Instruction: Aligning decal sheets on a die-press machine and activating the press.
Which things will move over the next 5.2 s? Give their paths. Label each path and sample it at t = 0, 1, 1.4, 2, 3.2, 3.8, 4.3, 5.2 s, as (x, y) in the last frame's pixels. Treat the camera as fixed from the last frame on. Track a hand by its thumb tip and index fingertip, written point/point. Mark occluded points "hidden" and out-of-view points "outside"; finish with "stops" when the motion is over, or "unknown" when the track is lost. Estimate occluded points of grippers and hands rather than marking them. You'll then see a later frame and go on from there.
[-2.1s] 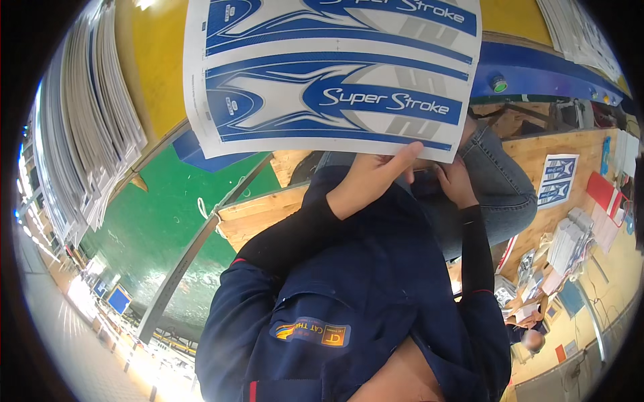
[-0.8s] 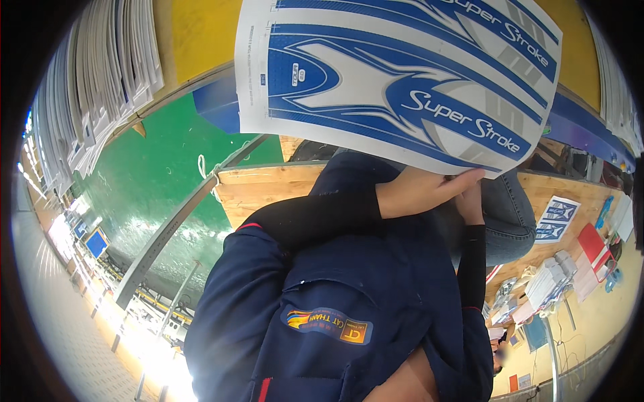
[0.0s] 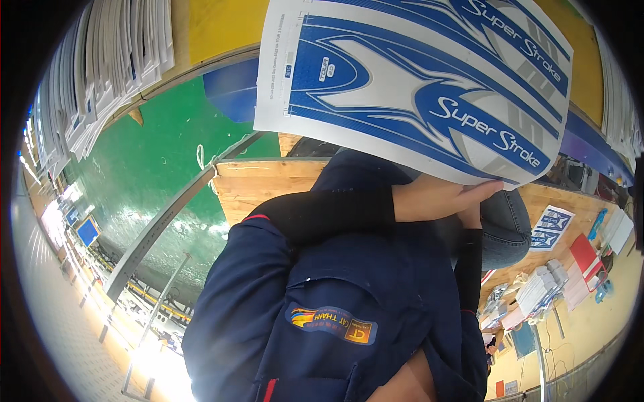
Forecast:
blue and white Super Stroke decal sheet: (428, 62) (439, 66) (446, 66) (455, 63) (447, 76) (372, 55) hidden hidden
left hand: (493, 194)/(500, 172) (497, 192)/(501, 173) (499, 193)/(506, 172) (497, 206)/(508, 179) (487, 214)/(496, 195) (308, 113)/(303, 112) unknown
right hand: (456, 182)/(456, 175) (456, 190)/(459, 179) (457, 191)/(461, 179) (456, 193)/(462, 181) (447, 199)/(457, 183) (442, 189)/(450, 165) (449, 181)/(454, 162) unknown

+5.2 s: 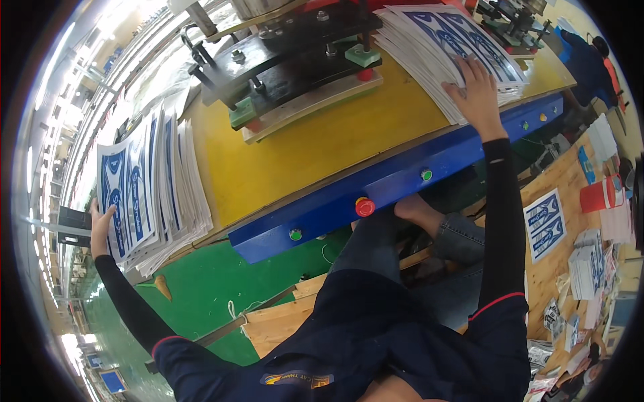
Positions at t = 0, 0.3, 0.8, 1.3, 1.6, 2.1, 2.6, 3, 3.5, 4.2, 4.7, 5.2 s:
blue and white Super Stroke decal sheet: (465, 42) (460, 57) (338, 188) (317, 136) (318, 132) (315, 135) (320, 135) (315, 138) (314, 139) (322, 135) stops
left hand: (109, 208)/(98, 196) (215, 218)/(222, 194) (305, 184)/(330, 176) (242, 195)/(240, 179) (262, 185)/(261, 168) (259, 187)/(259, 166) stops
right hand: (451, 79)/(458, 56) (491, 104)/(483, 83) (442, 222)/(413, 221) (406, 156)/(397, 138) (399, 128)/(396, 105) (401, 121)/(392, 100) stops

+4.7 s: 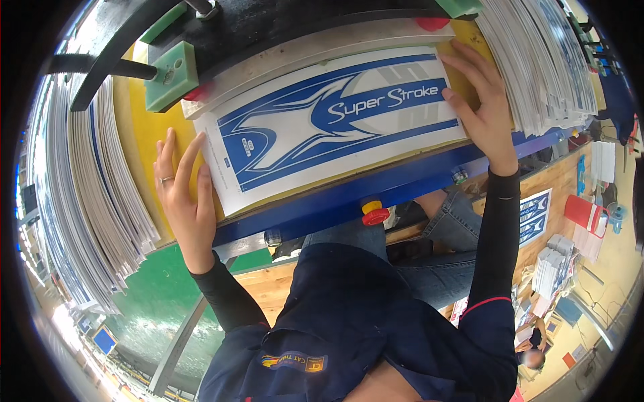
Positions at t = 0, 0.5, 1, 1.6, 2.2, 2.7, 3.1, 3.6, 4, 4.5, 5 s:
right hand: (446, 91)/(444, 58) (447, 90)/(443, 56) (447, 90)/(443, 56) (447, 89)/(445, 58) (448, 90)/(445, 58) (449, 92)/(445, 58) (449, 93)/(446, 61) (452, 91)/(446, 58) (448, 93)/(444, 57) (445, 94)/(444, 61) (458, 83)/(446, 56)

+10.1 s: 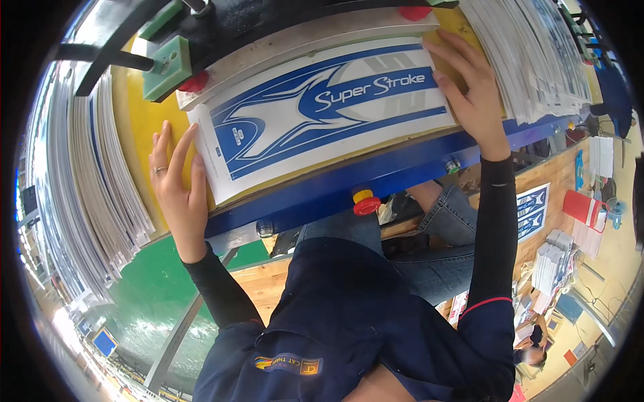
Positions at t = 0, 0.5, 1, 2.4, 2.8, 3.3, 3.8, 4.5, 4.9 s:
blue and white Super Stroke decal sheet: (320, 96) (314, 88) (314, 88) (314, 88) (314, 88) (314, 88) (314, 88) (307, 90) (312, 89)
left hand: (196, 157)/(194, 128) (252, 226)/(229, 188) (255, 223)/(230, 191) (159, 151)/(155, 132) (163, 152)/(158, 139) (167, 148)/(165, 137) (264, 161)/(267, 148) (354, 185)/(360, 144) (242, 208)/(246, 194)
right hand: (438, 73)/(429, 47) (456, 159)/(454, 102) (457, 154)/(453, 101) outside (534, 239)/(488, 239) (452, 159)/(456, 141) (448, 168)/(451, 147) (443, 181)/(440, 174) (443, 164)/(448, 133)

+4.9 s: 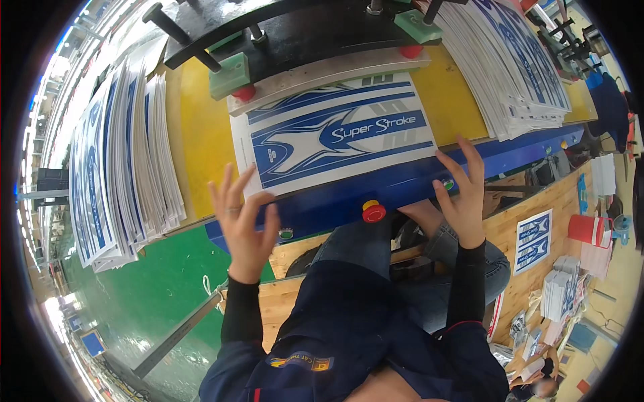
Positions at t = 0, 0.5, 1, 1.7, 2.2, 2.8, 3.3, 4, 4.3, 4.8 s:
blue and white Super Stroke decal sheet: (332, 119) (331, 100) (322, 96) stops
left hand: (269, 209)/(274, 196) (257, 165)/(250, 133) (254, 165)/(250, 136) (255, 163)/(249, 134) (253, 163)/(248, 133) stops
right hand: (436, 180)/(437, 153) (414, 115)/(414, 85) (425, 114)/(423, 87) (425, 115)/(422, 86) (423, 115)/(421, 86) (423, 114)/(421, 86) stops

